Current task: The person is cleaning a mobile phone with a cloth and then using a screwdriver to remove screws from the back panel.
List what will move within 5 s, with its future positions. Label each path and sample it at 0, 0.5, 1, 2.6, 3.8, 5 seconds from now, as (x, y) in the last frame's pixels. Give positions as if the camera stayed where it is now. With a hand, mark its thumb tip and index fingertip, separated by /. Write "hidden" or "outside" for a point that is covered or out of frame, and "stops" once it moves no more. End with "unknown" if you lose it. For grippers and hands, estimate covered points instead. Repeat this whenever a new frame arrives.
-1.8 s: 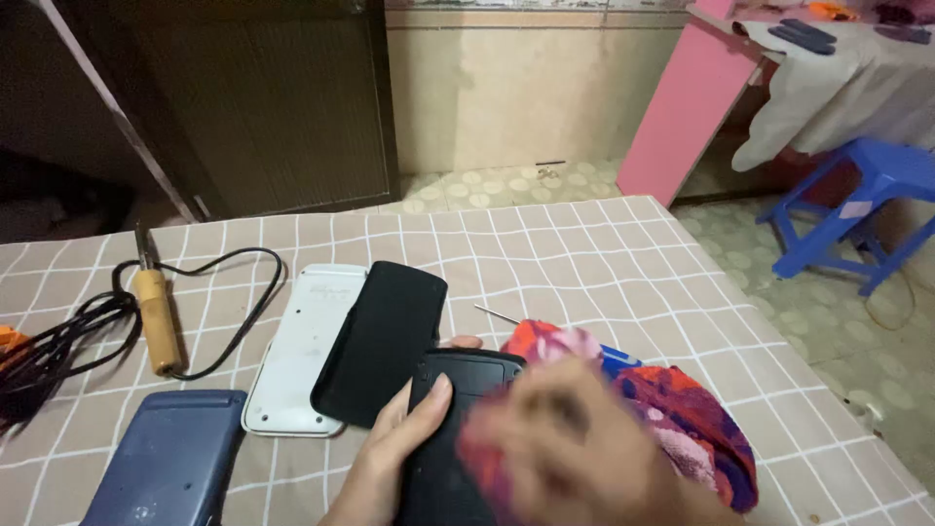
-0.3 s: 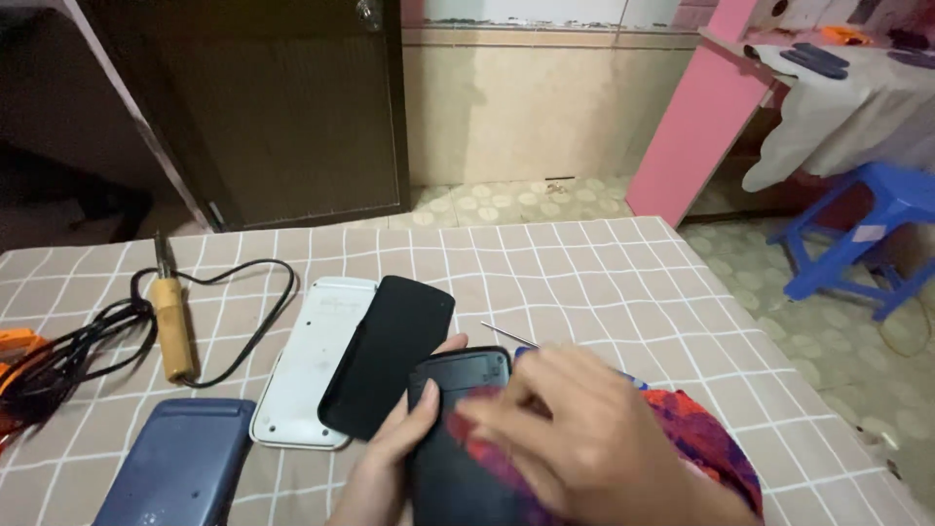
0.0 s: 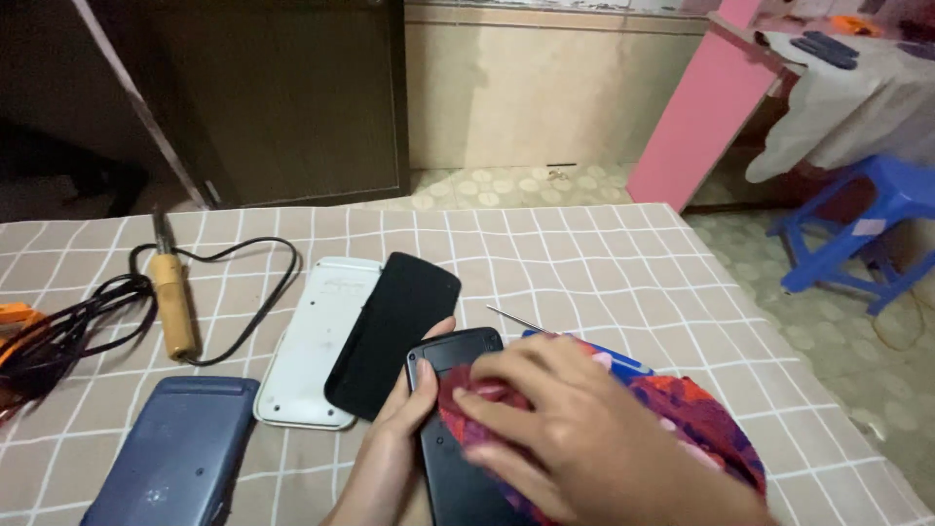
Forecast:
black phone-like device: (465, 443) (463, 454) (466, 455) (456, 465) (461, 477) (447, 475)
red and purple patterned cloth: (657, 416) (622, 428) (638, 428) hidden (609, 438) hidden
left hand: (427, 362)/(454, 326) (417, 370)/(473, 331) (419, 375)/(474, 349) (456, 394)/(466, 418) (462, 398)/(471, 419) (463, 402)/(472, 402)
right hand: (469, 444)/(457, 395) (464, 449)/(463, 433) (479, 470)/(510, 461) unknown

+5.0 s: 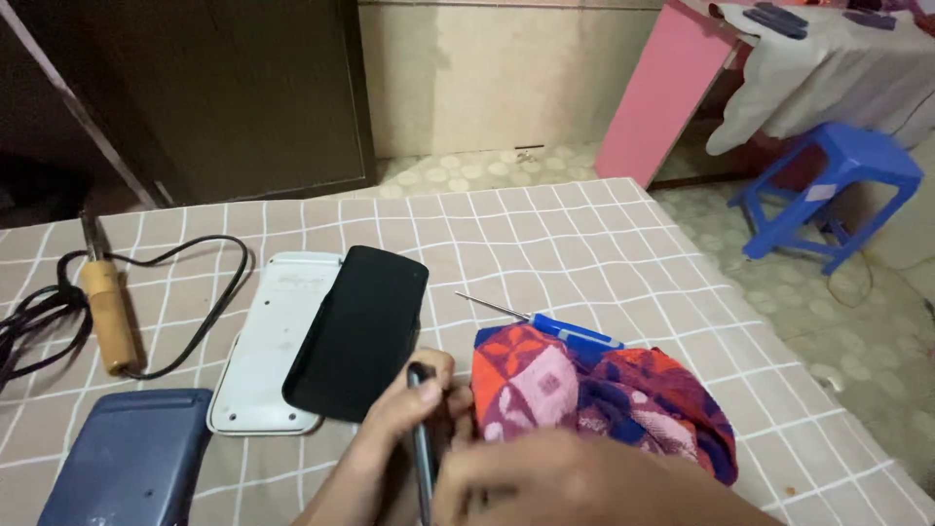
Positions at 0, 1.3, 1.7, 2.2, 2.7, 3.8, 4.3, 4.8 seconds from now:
black phone-like device: (424, 460) (440, 470) (434, 459) (424, 448) (421, 456) (378, 451) (389, 456) (390, 456)
red and purple patterned cloth: hidden (592, 406) (592, 387) (594, 406) (599, 414) (573, 397) (578, 391) (581, 394)
left hand: (436, 385)/(447, 384) (437, 361)/(440, 392) (426, 368)/(458, 357) (384, 346)/(465, 338) (379, 358)/(458, 347) (352, 348)/(412, 322) (387, 366)/(437, 375) (399, 365)/(445, 402)

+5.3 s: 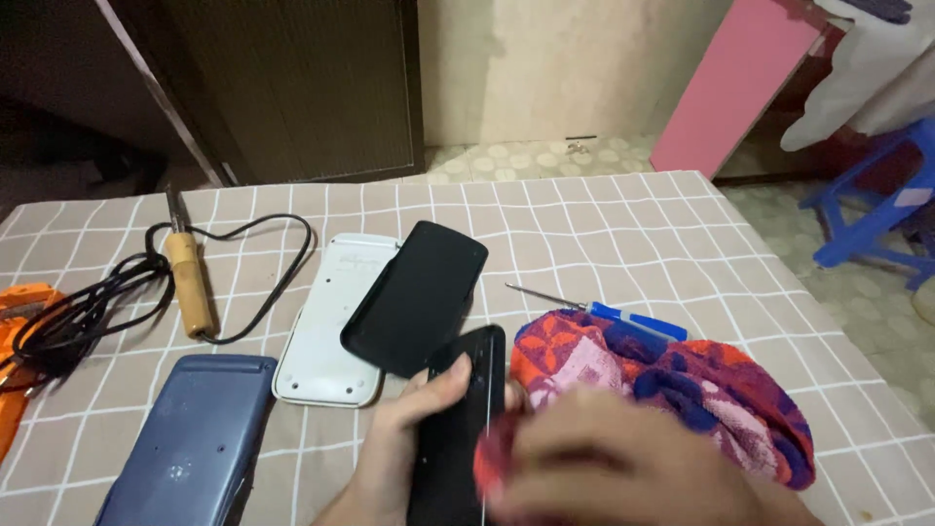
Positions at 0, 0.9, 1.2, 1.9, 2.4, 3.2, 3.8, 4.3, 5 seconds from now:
red and purple patterned cloth: (655, 401) (645, 401) (657, 400) (631, 431) (637, 431) (663, 411) (665, 404) (661, 404) (658, 393)
left hand: (469, 363)/(499, 372) (451, 349)/(501, 387) (460, 350)/(508, 386) (452, 347)/(501, 379) (465, 354)/(500, 366) (449, 341)/(506, 374) (440, 336)/(505, 371) (451, 341)/(511, 381) (452, 336)/(506, 379)

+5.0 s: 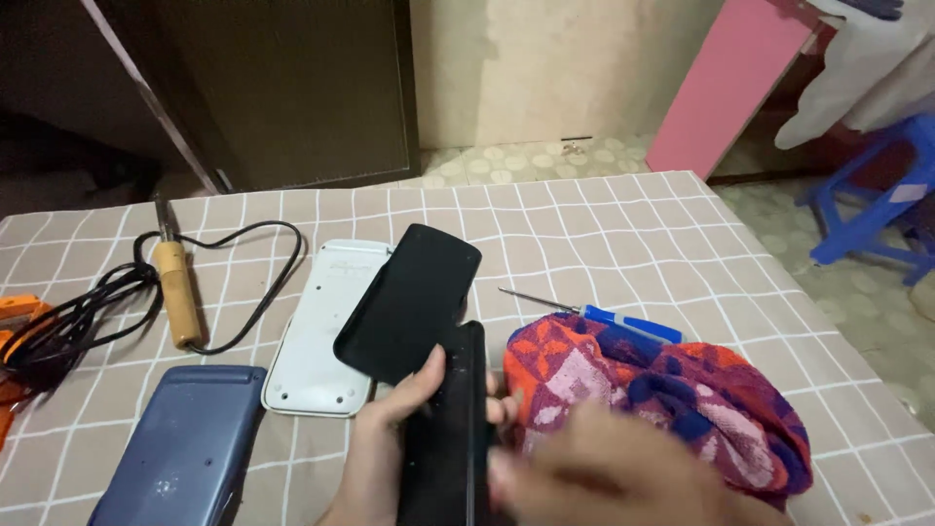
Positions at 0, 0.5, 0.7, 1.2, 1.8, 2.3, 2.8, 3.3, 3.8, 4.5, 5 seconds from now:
black phone-like device: (446, 444) (452, 451) (455, 455) (465, 459) (468, 460) (467, 453) (457, 456) (453, 468) (460, 520) (455, 483) (454, 470)
red and purple patterned cloth: (654, 402) (644, 407) (652, 410) (658, 411) (659, 409) (654, 410) (651, 418) (629, 419) (583, 465) (581, 486) outside
left hand: (445, 346)/(501, 388) (447, 355)/(511, 395) (453, 355)/(514, 399) (467, 365)/(515, 407) (473, 373)/(510, 417) (472, 360)/(516, 419) (458, 355)/(509, 404) (466, 358)/(509, 411) (477, 373)/(517, 413) (465, 355)/(507, 391) (466, 360)/(499, 397)
right hand: (523, 497)/(513, 490) outside/(522, 484) (542, 515)/(528, 514) (560, 506)/outside (523, 481)/(550, 472) outside outside outside outside outside outside/(476, 522)

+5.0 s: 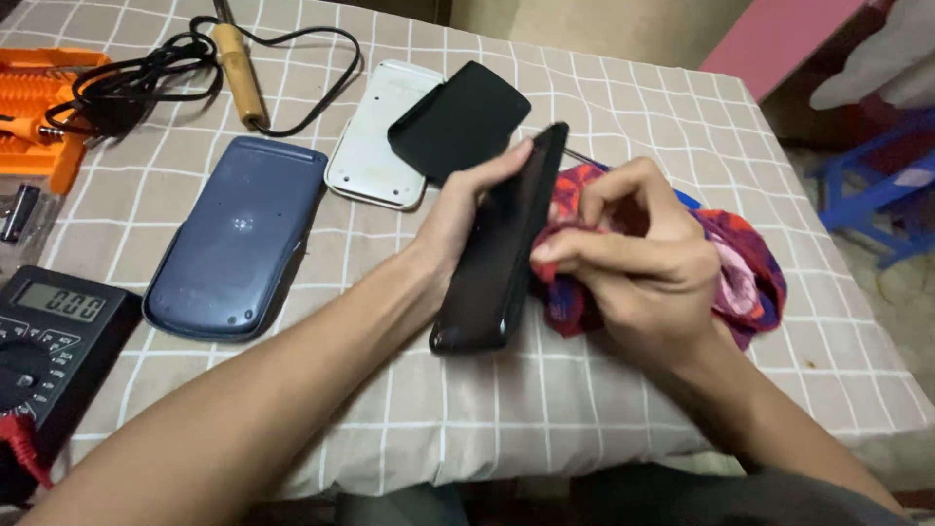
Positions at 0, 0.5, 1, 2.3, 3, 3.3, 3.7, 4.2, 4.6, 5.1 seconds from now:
black phone-like device: (500, 245) (502, 244) (477, 221) (510, 233) (516, 254) (520, 254) (487, 203) (494, 222) stops
red and purple patterned cloth: (672, 260) (709, 302) (786, 334) (754, 219) (788, 232) (790, 226) (747, 235) (868, 218) (782, 190) (891, 145)
left hand: (531, 149)/(550, 191) (532, 144)/(558, 193) (492, 123)/(540, 163) (481, 107)/(551, 109) (500, 132)/(562, 133) (496, 128)/(561, 130) (444, 72)/(512, 69) (459, 89)/(528, 90) (457, 94)/(527, 95) (461, 94)/(531, 100)
right hand: (543, 252)/(537, 244) (567, 241)/(552, 240) (543, 209)/(525, 202) (542, 238)/(521, 223) (564, 213)/(535, 187) (589, 191)/(551, 165) (587, 241)/(592, 233) (737, 217)/(723, 186) (721, 164)/(749, 141) outside/(924, 107)

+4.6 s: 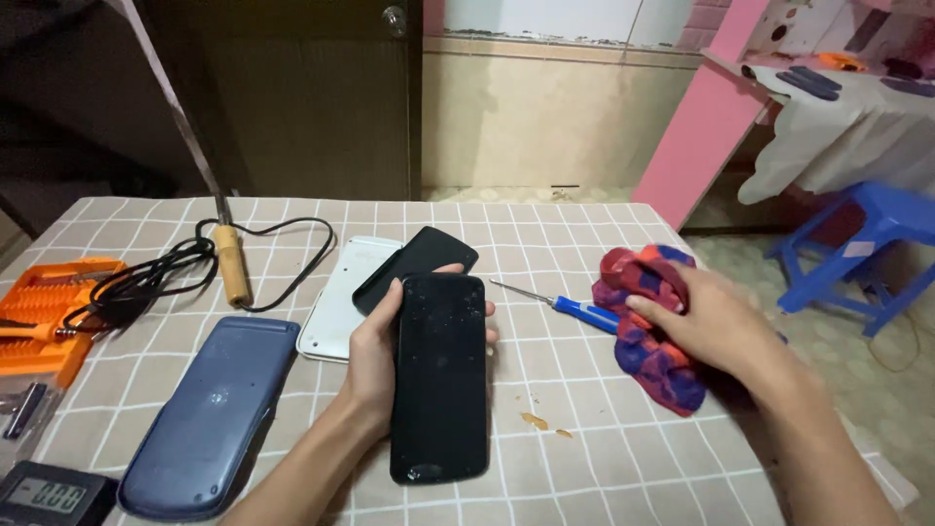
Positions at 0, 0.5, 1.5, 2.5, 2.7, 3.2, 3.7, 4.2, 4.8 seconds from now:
black phone-like device: (440, 376) (443, 373) (447, 365) (464, 387) (468, 388) (470, 386) (467, 392) stops
red and purple patterned cloth: (660, 327) (698, 304) stops
blue-handled screwdriver: (571, 307) (571, 307) (567, 272) (640, 253) (637, 269) (612, 279) (597, 284) (591, 269) (596, 269)
left hand: (399, 276)/(458, 265) (405, 273)/(464, 266) (403, 267)/(461, 255) (489, 319)/(511, 333) (491, 323)/(511, 337) (495, 324)/(511, 337) (487, 329)/(501, 339) stops
right hand: (635, 292)/(659, 268) (842, 227)/(785, 229) (572, 288)/(575, 277) (690, 217)/(677, 219) (736, 215)/(693, 263) (686, 236)/(655, 282) (663, 233)/(624, 256) (653, 234)/(614, 233) (663, 232)/(639, 242)

